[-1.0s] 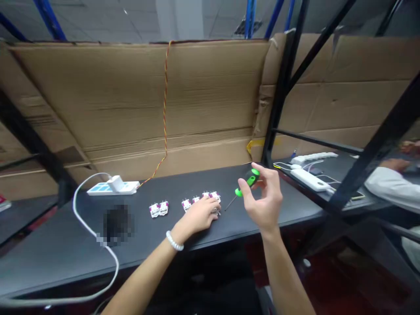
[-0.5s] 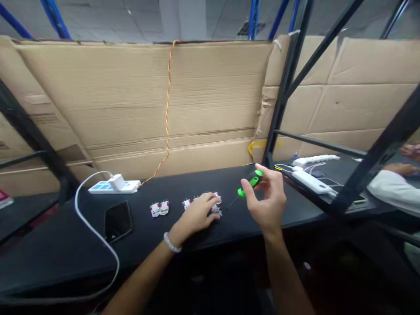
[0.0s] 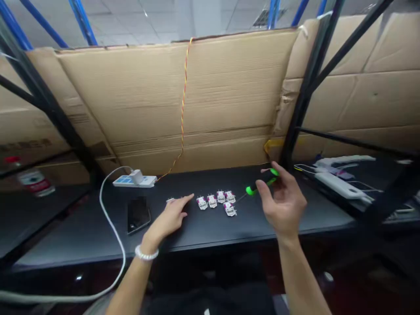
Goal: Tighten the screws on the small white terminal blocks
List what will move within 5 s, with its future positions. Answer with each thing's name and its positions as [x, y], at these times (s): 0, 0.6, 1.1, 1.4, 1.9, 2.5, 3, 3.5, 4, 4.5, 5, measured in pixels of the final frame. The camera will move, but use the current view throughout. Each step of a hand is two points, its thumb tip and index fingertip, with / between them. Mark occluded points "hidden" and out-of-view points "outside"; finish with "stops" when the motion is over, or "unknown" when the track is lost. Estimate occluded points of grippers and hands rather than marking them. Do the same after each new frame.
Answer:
green and black screwdriver: [261, 183] [254, 185] [250, 186] [251, 186] [249, 187] [246, 188] [236, 191] [226, 194] [221, 197] [218, 201] [216, 200]
white and purple terminal block: [180, 209] [180, 209] [180, 209] [180, 209] [180, 214] [180, 219] [190, 227] [198, 225] stops
left hand: [183, 214]/[193, 196] [160, 210]/[167, 197] [144, 219]/[132, 200] [144, 219]/[133, 201] [178, 218]/[192, 211] [194, 222]/[198, 214] [202, 237]/[206, 220] [209, 234]/[214, 219] stops
right hand: [257, 183]/[270, 164] [247, 187]/[259, 168] [244, 188]/[255, 170] [244, 189]/[255, 170] [243, 190]/[252, 172] [241, 192]/[248, 173] [231, 193]/[238, 174] [223, 195]/[227, 178] [220, 201]/[219, 182] [217, 200]/[214, 188] [215, 205]/[216, 187]

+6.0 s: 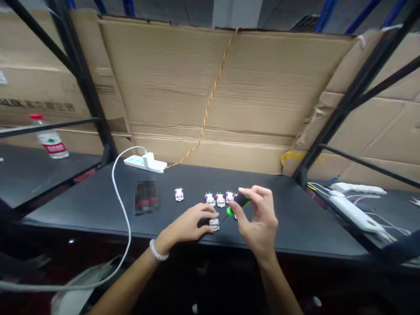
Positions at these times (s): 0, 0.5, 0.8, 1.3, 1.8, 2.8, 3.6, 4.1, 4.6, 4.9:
right hand: [234, 202]/[238, 190] [239, 201]/[240, 183] [236, 200]/[240, 184] [241, 200]/[241, 182] [239, 201]/[242, 184] [237, 202]/[242, 180] [239, 201]/[244, 180] [240, 200]/[245, 179] [243, 202]/[245, 178] [245, 201]/[247, 177]

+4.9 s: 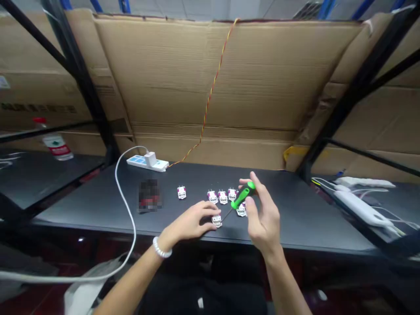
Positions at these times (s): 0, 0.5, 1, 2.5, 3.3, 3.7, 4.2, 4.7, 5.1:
right hand: [247, 197]/[248, 173] [242, 198]/[248, 175] [241, 197]/[247, 175] [242, 198]/[250, 173] [240, 200]/[243, 181] [243, 198]/[246, 176] [245, 199]/[246, 175] [239, 198]/[244, 177] [242, 198]/[250, 175]

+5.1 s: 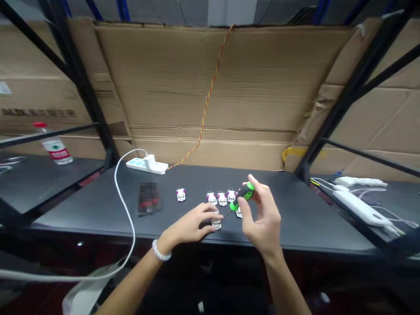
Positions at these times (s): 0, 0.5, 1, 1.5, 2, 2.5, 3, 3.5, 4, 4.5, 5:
green and black screwdriver: [241, 197] [260, 194] [274, 193] [286, 193] [260, 195] [241, 197] [241, 199] [232, 201] [224, 195] [223, 201] [223, 200]
left hand: [217, 229]/[225, 220] [221, 225]/[221, 230] [221, 216]/[219, 222] [235, 211]/[231, 214] [215, 226]/[225, 213] [217, 223]/[227, 219] [218, 221]/[228, 219] [218, 222]/[224, 227] [217, 222]/[221, 229] [218, 223]/[223, 228] [219, 222]/[225, 225]
right hand: [241, 199]/[248, 177] [257, 197]/[268, 175] [269, 195]/[283, 174] [281, 194]/[296, 174] [258, 194]/[266, 176] [240, 197]/[243, 180] [240, 199]/[243, 182] [233, 200]/[231, 184] [228, 195]/[221, 179] [219, 196]/[219, 185] [223, 194]/[221, 184]

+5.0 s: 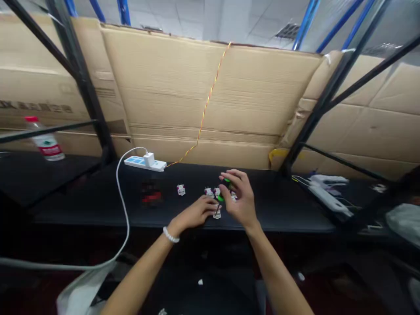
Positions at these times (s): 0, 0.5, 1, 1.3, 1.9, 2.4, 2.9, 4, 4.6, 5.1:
green and black screwdriver: [223, 190] [226, 190] [227, 190] [226, 188] [228, 187] [238, 189] [237, 190] [238, 190] [236, 187] [235, 187]
right hand: [222, 186]/[221, 178] [225, 185]/[221, 173] [224, 186]/[224, 175] [226, 187]/[224, 172] [232, 187]/[228, 171] [238, 189]/[240, 174] [237, 191]/[239, 175] [236, 190]/[240, 175] [241, 189]/[241, 172] [235, 190]/[240, 174]

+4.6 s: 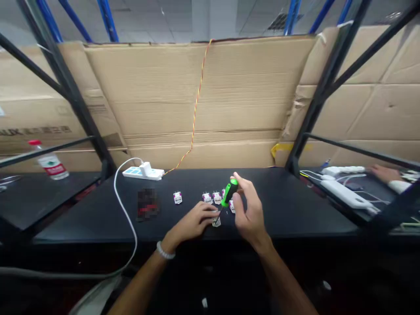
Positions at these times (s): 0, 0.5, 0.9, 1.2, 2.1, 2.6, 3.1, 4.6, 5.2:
green and black screwdriver: [229, 192] [228, 192] [228, 191] [230, 193] [246, 187] [260, 185] [271, 183] [234, 193] [230, 195]
white and purple terminal block: [216, 221] [216, 222] [216, 221] [216, 221] [215, 219] [215, 217] hidden [224, 212] [224, 212]
white and purple terminal block: [177, 198] [177, 198] [177, 198] [177, 198] [177, 198] [177, 198] [177, 198] [211, 223] [211, 223]
left hand: [215, 220]/[223, 217] [215, 220]/[222, 217] [215, 221]/[222, 218] [215, 220]/[223, 218] [224, 225]/[232, 216] [220, 223]/[226, 215] [226, 219]/[231, 217] [216, 234]/[219, 215] [217, 232]/[220, 216]
right hand: [235, 194]/[232, 175] [229, 196]/[233, 177] [228, 194]/[233, 179] [227, 194]/[232, 179] [241, 184]/[252, 178] [254, 180]/[267, 175] [264, 178]/[278, 174] [230, 193]/[236, 179] [228, 197]/[231, 180]

